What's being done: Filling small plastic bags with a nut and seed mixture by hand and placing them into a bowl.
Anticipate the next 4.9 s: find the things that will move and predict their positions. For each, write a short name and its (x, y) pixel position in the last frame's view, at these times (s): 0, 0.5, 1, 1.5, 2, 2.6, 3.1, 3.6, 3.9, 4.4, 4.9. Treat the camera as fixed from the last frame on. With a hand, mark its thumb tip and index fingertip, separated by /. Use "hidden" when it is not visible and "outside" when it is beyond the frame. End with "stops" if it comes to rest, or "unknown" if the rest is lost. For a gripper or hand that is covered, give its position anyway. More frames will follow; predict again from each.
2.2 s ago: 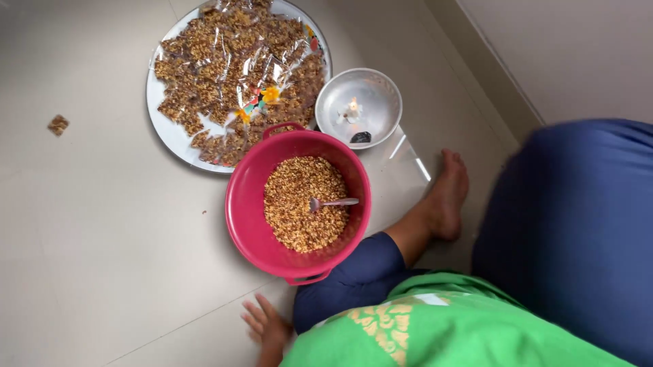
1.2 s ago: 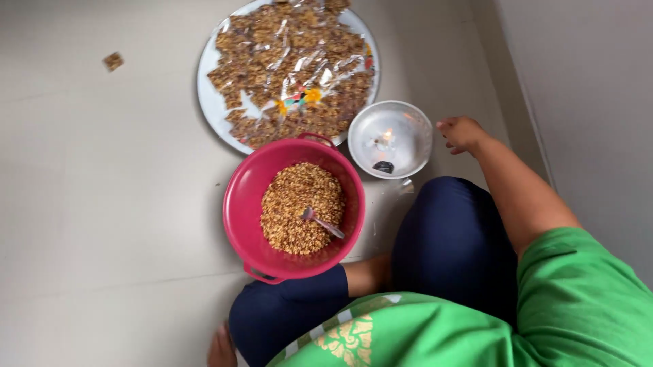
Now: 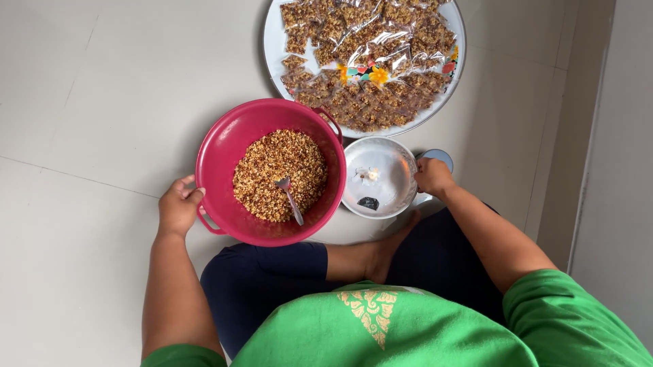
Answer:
red plastic basin of nut mixture: (270, 172) (273, 175) (273, 175) (273, 175) (273, 175) (270, 206) (225, 213) (211, 180) stops
large round tray of filled packets: (364, 47) (364, 47) (364, 47) (373, 41) (373, 41) (375, 50) (350, 28) (313, 17) (313, 17) (344, 32) (332, 39)
small metal bowl with lit candle: (379, 177) (371, 182) (352, 193) stops
small clear bag of nut mixture: hidden hidden hidden hidden hidden hidden hidden (344, 106) (293, 199) (284, 274) (281, 258)
left hand: (199, 190)/(194, 181) (184, 224)/(187, 222) (205, 292)/(193, 274) (228, 296)/(216, 284) (177, 254)/(178, 252) (181, 224)/(181, 206) (137, 232)/(133, 216) (275, 183)/(254, 130) (300, 215)/(296, 186) (289, 279)/(289, 257) (290, 265)/(285, 243)
right hand: (418, 176)/(416, 175) (408, 176)/(415, 176) (413, 137)/(418, 141) (380, 87)/(383, 88) (426, 84)/(424, 81) (461, 94)/(460, 98) (417, 105)/(417, 105) (350, 115)/(349, 110) (298, 193)/(298, 195) (307, 119)/(321, 116) (309, 128)/(317, 129)

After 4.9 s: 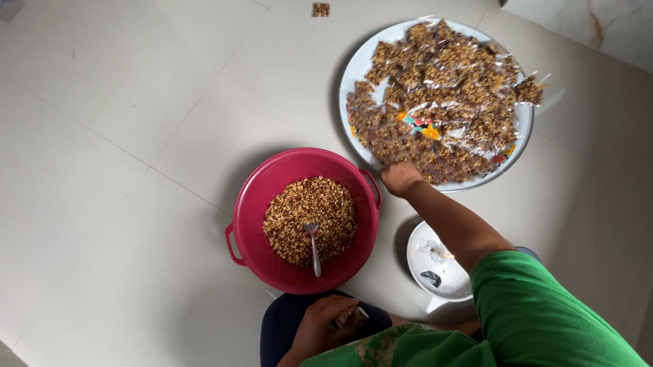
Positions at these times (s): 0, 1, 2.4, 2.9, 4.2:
large round tray of filled packets: (437, 104) (447, 131) stops
small clear bag of nut mixture: (350, 317) (358, 296) (395, 310) (377, 316) (412, 306)
left hand: (357, 326)/(357, 302) (363, 302)/(362, 284) (394, 317)/(398, 298) (381, 322)/(380, 301) (410, 287)/(411, 282)
right hand: (389, 179)/(396, 182) (504, 215)/(497, 211) (585, 263)/(574, 264) (571, 269)/(580, 258) (418, 288)/(417, 280)

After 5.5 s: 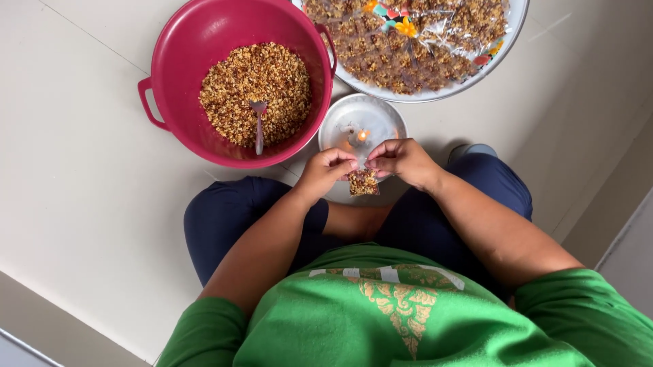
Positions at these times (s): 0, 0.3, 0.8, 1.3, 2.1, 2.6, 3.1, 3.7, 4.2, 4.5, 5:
small clear bag of nut mixture: (363, 180) (365, 178) (364, 181) (360, 179) (361, 174) (363, 171) (359, 167) stops
left hand: (354, 163)/(355, 159) (354, 164)/(356, 159) (357, 168)/(360, 164) (355, 161)/(358, 160) (358, 155)/(356, 154) (358, 156)/(353, 157) (352, 153)/(352, 155) (344, 151)/(342, 152) stops
right hand: (371, 165)/(370, 159) (371, 165)/(371, 156) (365, 168)/(365, 162) (369, 160)/(374, 164) (374, 155)/(376, 156) (373, 151)/(375, 148) (373, 149)/(375, 150) (370, 145)/(371, 150) stops

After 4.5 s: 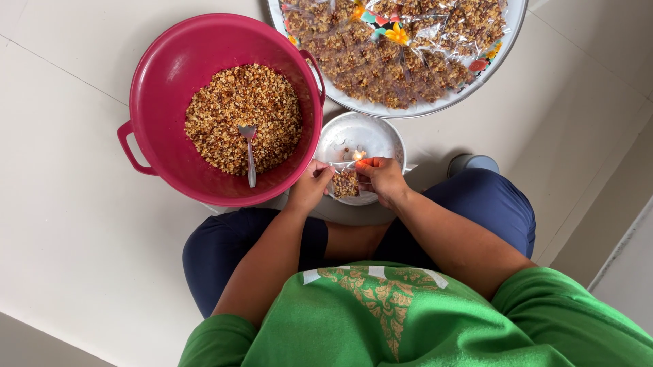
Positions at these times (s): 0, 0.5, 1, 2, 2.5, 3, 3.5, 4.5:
small clear bag of nut mixture: (346, 181) (346, 181) (348, 181) (355, 182) (358, 184) (361, 185) (359, 183) (352, 183)
left hand: (332, 169)/(331, 171) (333, 168)/(332, 169) (337, 168)/(334, 170) (345, 167)/(345, 169) (348, 168)/(349, 170) (353, 169)/(353, 170) (349, 166)/(350, 168) (339, 168)/(339, 169)
right hand: (356, 163)/(357, 167) (357, 162)/(358, 167) (361, 163)/(361, 168) (373, 166)/(371, 170) (378, 167)/(376, 173) (382, 171)/(380, 176) (379, 168)/(377, 173) (367, 164)/(366, 169)

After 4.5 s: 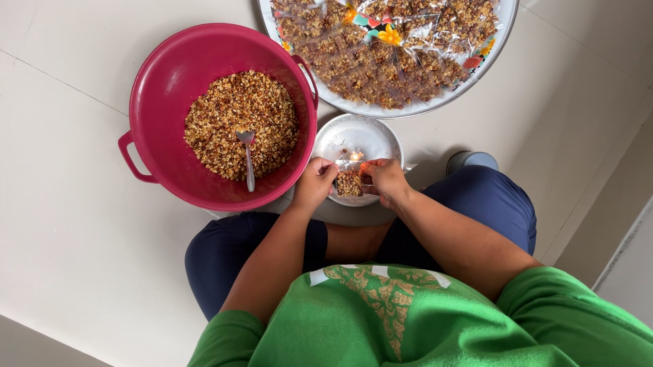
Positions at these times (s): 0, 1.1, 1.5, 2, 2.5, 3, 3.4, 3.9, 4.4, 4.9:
small clear bag of nut mixture: (349, 181) (346, 183) (352, 185) (356, 187) (358, 188) (358, 191) (362, 207) (344, 205) (340, 207) (338, 210)
left hand: (336, 167)/(336, 168) (330, 172)/(331, 173) (338, 173)/(339, 172) (342, 175)/(343, 175) (344, 178)/(346, 177) (343, 181)/(345, 181) (352, 204)/(343, 183) (331, 197)/(328, 186) (322, 191)/(324, 175) (329, 192)/(330, 183)
right hand: (364, 163)/(363, 168) (357, 165)/(358, 170) (366, 167)/(365, 172) (372, 169)/(370, 175) (373, 173)/(373, 178) (371, 173)/(371, 179) (375, 192)/(375, 196) (352, 193)/(353, 196) (346, 197)/(348, 199) (345, 199)/(349, 201)

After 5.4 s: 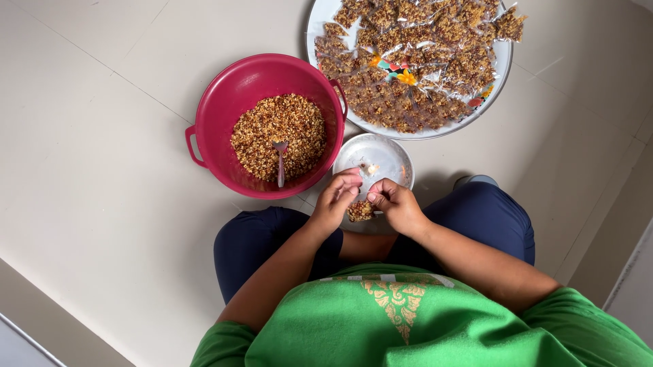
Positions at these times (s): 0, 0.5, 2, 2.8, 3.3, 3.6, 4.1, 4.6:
right hand: (366, 197)/(369, 200) (365, 199)/(368, 202) (374, 185)/(374, 183) (370, 191)/(369, 187) (369, 191)/(370, 193) (374, 184)/(371, 188) (373, 182)/(372, 185) (372, 194)/(367, 191)

